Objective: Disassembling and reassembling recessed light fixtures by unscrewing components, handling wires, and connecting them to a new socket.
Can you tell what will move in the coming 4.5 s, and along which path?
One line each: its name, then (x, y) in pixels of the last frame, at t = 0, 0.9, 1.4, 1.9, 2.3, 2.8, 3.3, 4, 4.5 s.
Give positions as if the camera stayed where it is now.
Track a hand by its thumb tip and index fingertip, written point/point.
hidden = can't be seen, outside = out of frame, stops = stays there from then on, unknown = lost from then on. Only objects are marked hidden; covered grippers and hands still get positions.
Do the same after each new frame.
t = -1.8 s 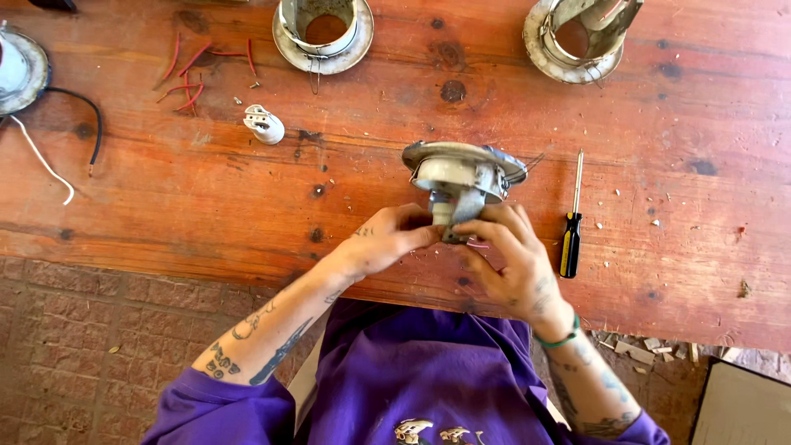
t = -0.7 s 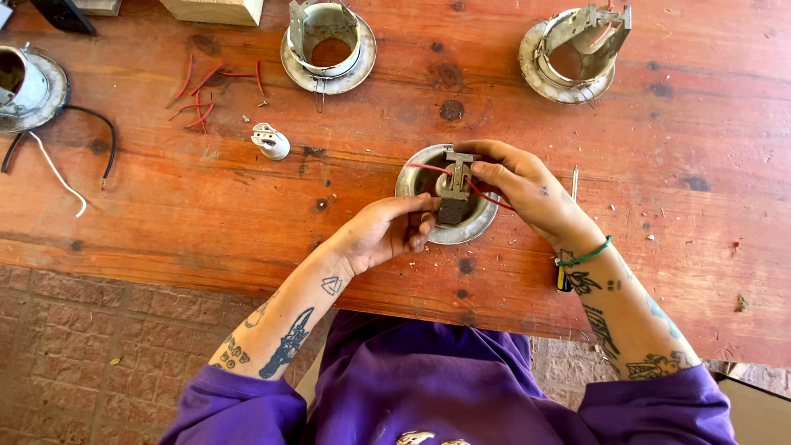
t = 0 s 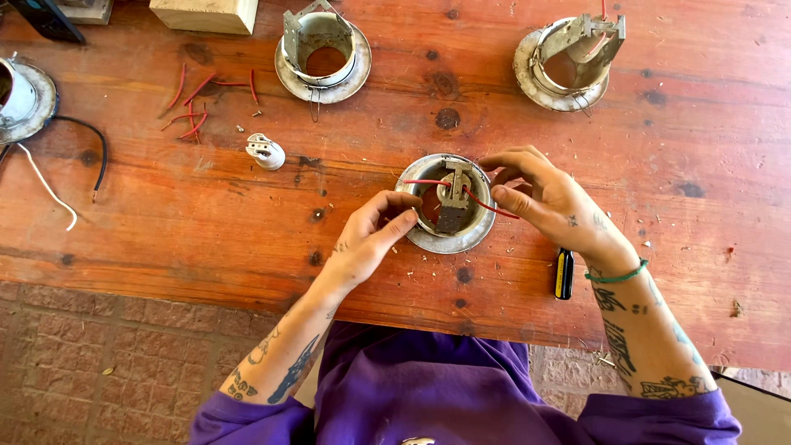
round metal recessed light fixture with red wires: (447, 203) (441, 203) (441, 203) (451, 176) (454, 105) (451, 63) (449, 59) stops
left hand: (413, 211)/(420, 199) (371, 214)/(373, 210) (373, 218)/(373, 213) (371, 215)/(372, 211) (371, 215)/(372, 212) (374, 213)/(377, 209) (374, 214)/(377, 207) (359, 214)/(363, 208) (291, 159)/(250, 149)
right hand: (493, 194)/(485, 165) (443, 225)/(450, 150) (431, 226)/(444, 158) (440, 192)/(449, 121) (444, 116)/(451, 44) (445, 62)/outside (442, 59)/(446, 1) (445, 185)/(433, 115) (453, 318)/(447, 317)

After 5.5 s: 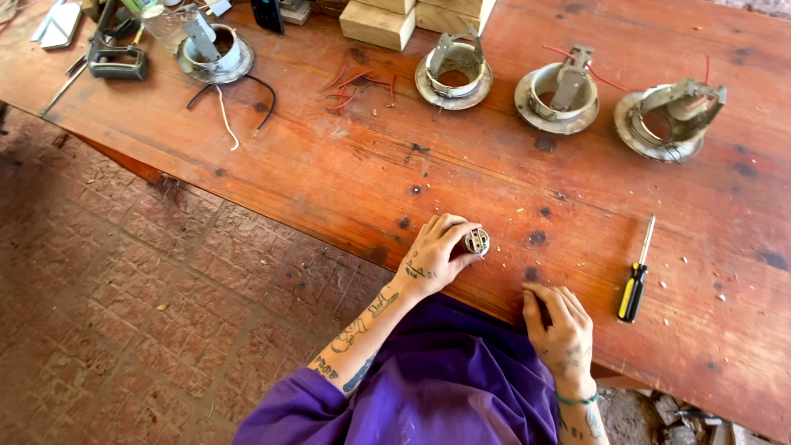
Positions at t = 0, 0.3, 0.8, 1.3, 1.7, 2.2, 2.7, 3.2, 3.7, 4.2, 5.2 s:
short red wire: (341, 99) (341, 99) (341, 99) (341, 99) (344, 101) (348, 68) (528, 176) (564, 197) hidden hidden (561, 226)
short red wire: (332, 95) (332, 95) (332, 95) (335, 90) (338, 86) (341, 80) (506, 189) (500, 141) (510, 177) (520, 213) hidden
left hand: (483, 259)/(479, 227) (485, 250)/(478, 216) (454, 205)/(451, 198) (327, 97)/(328, 70) (344, 109)/(341, 96) (344, 87)/(339, 88) (511, 191)/(508, 181) (503, 153)/(511, 144) (549, 206)/(546, 194) (546, 209)/(532, 211) (548, 221)/(539, 229)
right hand: (528, 294)/(525, 288) (535, 291)/(529, 284) (553, 313)/(542, 306) (561, 310)/(554, 304) (561, 306)/(554, 300) (560, 283)/(548, 280) (534, 193)/(526, 174) (560, 191)/(556, 182) (556, 194)/(551, 200) (561, 205)/(557, 213) (577, 238)/(563, 232)

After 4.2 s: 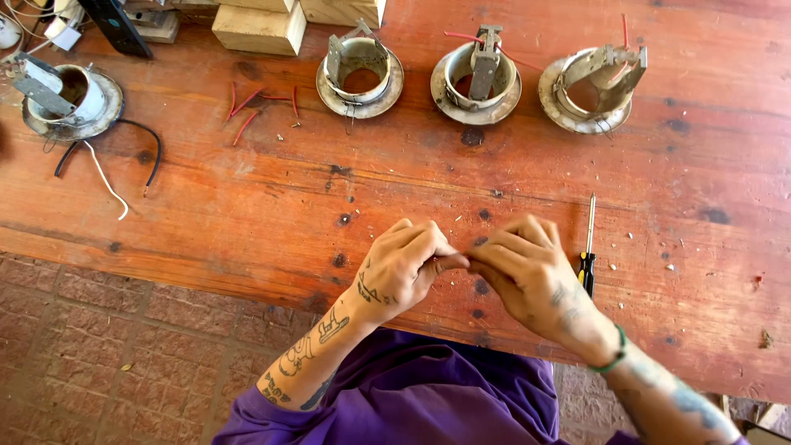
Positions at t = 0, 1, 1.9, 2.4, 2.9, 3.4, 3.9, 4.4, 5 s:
short red wire: hidden (485, 269) (496, 264) (489, 250) (497, 251) (499, 244) (490, 241) (489, 240) (505, 248)
short red wire: (438, 266) hidden (429, 289) (434, 289) (425, 279) (423, 276) (426, 283) hidden hidden
left hand: (465, 254)/(451, 258) (469, 269)/(462, 277) (462, 271)/(462, 273) (459, 263)/(457, 262) (459, 263)/(460, 267) (460, 254)/(460, 251) (455, 255)/(456, 255) (449, 255)/(452, 258) (457, 258)/(459, 262)
right hand: (478, 249)/(478, 256) (502, 282)/(489, 273) (503, 257)/(509, 266) (510, 254)/(482, 246) (500, 252)/(492, 247) (483, 246)/(482, 247) (477, 249)/(469, 244) (480, 245)/(466, 241) (495, 249)/(494, 232)

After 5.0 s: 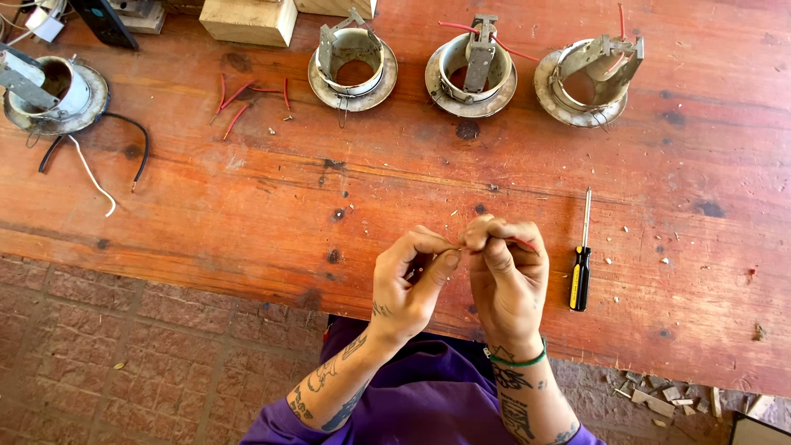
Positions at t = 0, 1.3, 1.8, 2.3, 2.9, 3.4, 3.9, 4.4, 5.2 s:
white ceramic lamp socket: hidden (420, 264) (444, 267) (444, 265) (443, 269) (444, 275) stops
short red wire: (504, 241) (491, 257) (483, 264) (478, 265) (471, 263) (472, 263) (470, 257) (476, 257) (461, 259)
left hand: (456, 252)/(458, 256) (425, 280)/(420, 247) (450, 279)/(446, 248) (451, 277)/(447, 246) (452, 280)/(448, 251) (455, 289)/(443, 258) (452, 289)/(450, 254) (455, 286)/(462, 260) (447, 289)/(453, 265)
right hand: (494, 242)/(493, 224) (484, 261)/(485, 252) (466, 265)/(470, 256) (461, 261)/(461, 257) (460, 265)/(456, 261) (460, 266)/(456, 261) (459, 265)/(455, 261) (482, 273)/(483, 262) (457, 265)/(459, 261)

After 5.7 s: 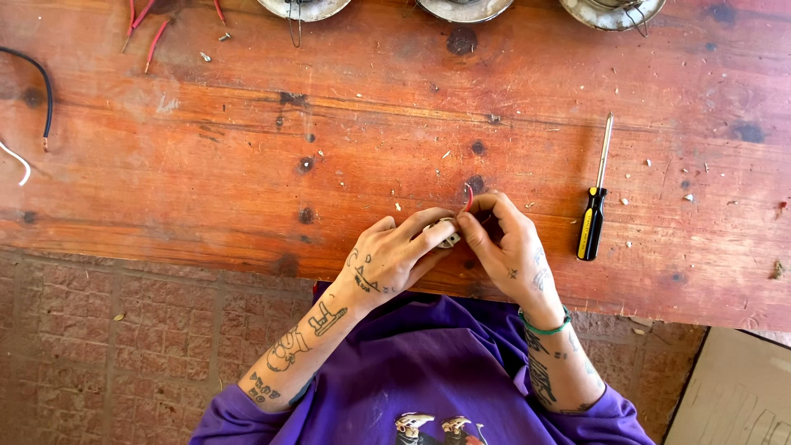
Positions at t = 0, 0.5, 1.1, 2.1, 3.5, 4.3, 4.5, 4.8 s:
short red wire: (468, 201) (471, 206) (464, 213) (462, 218) stops
black and yellow screwdriver: (597, 195) (597, 197) (520, 296) (513, 298) (506, 287) (505, 292) (502, 304) (502, 311)
right hand: (461, 218)/(465, 218) (555, 231)/(591, 209) (519, 317)/(533, 287) (525, 303)/(523, 284) (517, 298)/(511, 274) (509, 304)/(502, 266) (511, 293)/(482, 282) (511, 285)/(470, 287)

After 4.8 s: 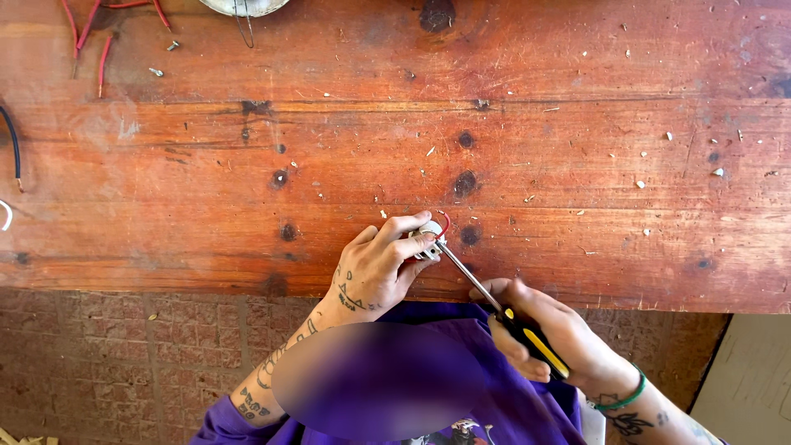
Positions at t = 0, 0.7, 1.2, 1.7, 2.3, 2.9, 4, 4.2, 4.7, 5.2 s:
black and yellow screwdriver: (504, 315) (503, 290) (502, 289) (505, 311) (524, 288) (518, 291) (510, 312) (520, 299) stops
left hand: (437, 256)/(432, 239) (437, 256)/(432, 234) (438, 255)/(433, 234) (438, 256)/(434, 235) (437, 255)/(426, 231) (439, 258)/(424, 217) stops
right hand: (509, 292)/(465, 296) (513, 309)/(498, 279) (510, 302)/(496, 270) (506, 290)/(467, 288) (534, 303)/(533, 272) (525, 304)/(524, 286) (522, 290)/(473, 307) (526, 318)/(519, 295) (523, 308)/(518, 292) (524, 312)/(513, 298)

